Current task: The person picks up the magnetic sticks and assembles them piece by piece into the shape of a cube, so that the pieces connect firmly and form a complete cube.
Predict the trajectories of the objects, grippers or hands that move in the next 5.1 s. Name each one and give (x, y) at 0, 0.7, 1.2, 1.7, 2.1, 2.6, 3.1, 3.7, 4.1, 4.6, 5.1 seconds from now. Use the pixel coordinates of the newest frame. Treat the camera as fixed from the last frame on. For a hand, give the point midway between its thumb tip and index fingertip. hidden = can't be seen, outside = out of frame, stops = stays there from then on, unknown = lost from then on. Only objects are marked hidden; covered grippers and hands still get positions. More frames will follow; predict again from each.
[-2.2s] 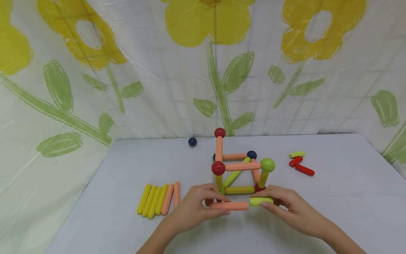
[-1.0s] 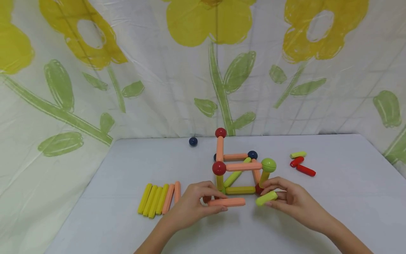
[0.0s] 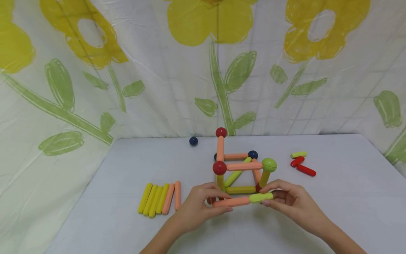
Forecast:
long peach magnetic stick: (231, 202) (230, 193) (232, 191) (234, 191) (235, 190) (237, 189) (239, 191) (238, 189) (237, 187) (236, 183) (236, 183)
short lime green magnetic stick: (261, 198) (255, 182) (256, 177) (256, 176) (256, 177) (258, 176) (258, 176) (257, 175) stops
left hand: (230, 205) (228, 195) (231, 193) (232, 191) (233, 192) (231, 193) (223, 195) (220, 184) stops
right hand: (260, 197) (272, 184) (275, 179) (268, 164) (258, 167) stops

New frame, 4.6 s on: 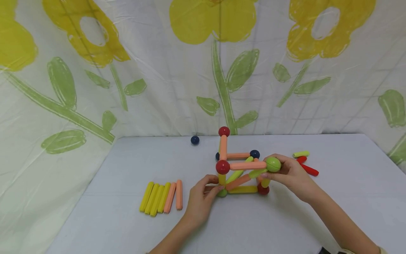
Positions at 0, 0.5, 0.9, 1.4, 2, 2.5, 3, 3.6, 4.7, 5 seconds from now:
long peach magnetic stick: (238, 183) (238, 182) (238, 183) (238, 183) (232, 185) (223, 179) (221, 176) stops
short lime green magnetic stick: (258, 173) (258, 172) (257, 173) (258, 174) (251, 179) (237, 181) (231, 179) (235, 174) stops
partly built cube of magnetic sticks and balls: (245, 167) (245, 167) (245, 167) (245, 167) (240, 170) (237, 168) stops
left hand: (221, 184) (221, 184) (220, 183) (219, 174) (215, 165) (214, 149) (212, 144) (206, 146) stops
right hand: (259, 170) (259, 170) (262, 169) (271, 168) (265, 176) (246, 186) (239, 182) (244, 176) (257, 165) (257, 170)

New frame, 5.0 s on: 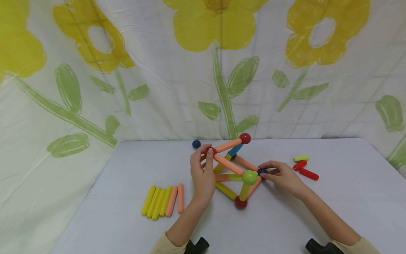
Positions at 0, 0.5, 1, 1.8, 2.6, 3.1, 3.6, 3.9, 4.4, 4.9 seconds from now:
left hand: (209, 147) (214, 147) (238, 162) (239, 181) (221, 173) stops
right hand: (257, 173) (263, 181) (264, 184) (264, 183) (261, 150) (255, 135) (252, 138) (249, 143) (245, 143) (243, 146)

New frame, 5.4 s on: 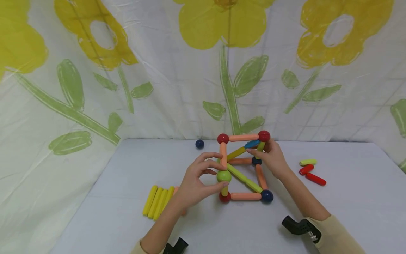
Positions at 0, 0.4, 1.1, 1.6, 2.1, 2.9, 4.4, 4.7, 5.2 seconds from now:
navy blue magnetic ball: (200, 144) (200, 144) (200, 144) (200, 144) (200, 144) (200, 143) (181, 176) (182, 179) (183, 180)
left hand: (224, 177) (224, 177) (206, 163) (194, 149) (196, 140) (199, 142) (179, 173) (180, 177) (181, 179)
right hand: (248, 146) (249, 144) (263, 141) (277, 142) (279, 145) (279, 146) (270, 151) (268, 153) (257, 173)

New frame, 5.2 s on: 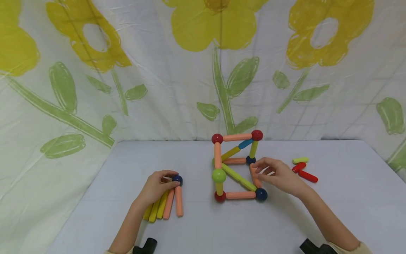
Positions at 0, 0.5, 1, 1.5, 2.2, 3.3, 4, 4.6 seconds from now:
navy blue magnetic ball: (178, 181) (178, 175) (180, 165) (188, 158) (229, 148) (259, 163) (259, 164) (264, 168)
long peach magnetic stick: (179, 201) (180, 197) (185, 189) (197, 185) (238, 173) (260, 182) (260, 181) (262, 184)
left hand: (176, 179) (176, 174) (177, 164) (186, 159) (229, 149) (260, 166) (250, 163) (228, 169)
right hand: (251, 172) (251, 179) (251, 178) (253, 178) (256, 178) (260, 173) (256, 178) (259, 179)

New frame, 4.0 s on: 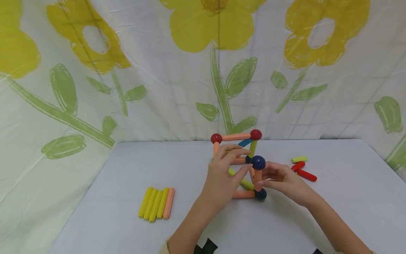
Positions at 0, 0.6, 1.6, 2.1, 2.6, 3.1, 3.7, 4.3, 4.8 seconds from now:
navy blue magnetic ball: (258, 163) (262, 167) (268, 173) stops
long peach magnetic stick: (169, 203) (169, 203) (169, 203) (169, 203) (169, 203) (168, 205) (172, 203) (180, 201) (177, 191)
left hand: (249, 162) (227, 169) (219, 174) (212, 173) (175, 181) (170, 192) (177, 195) (184, 199) (183, 185)
right hand: (255, 177) (258, 179) (261, 183) stops

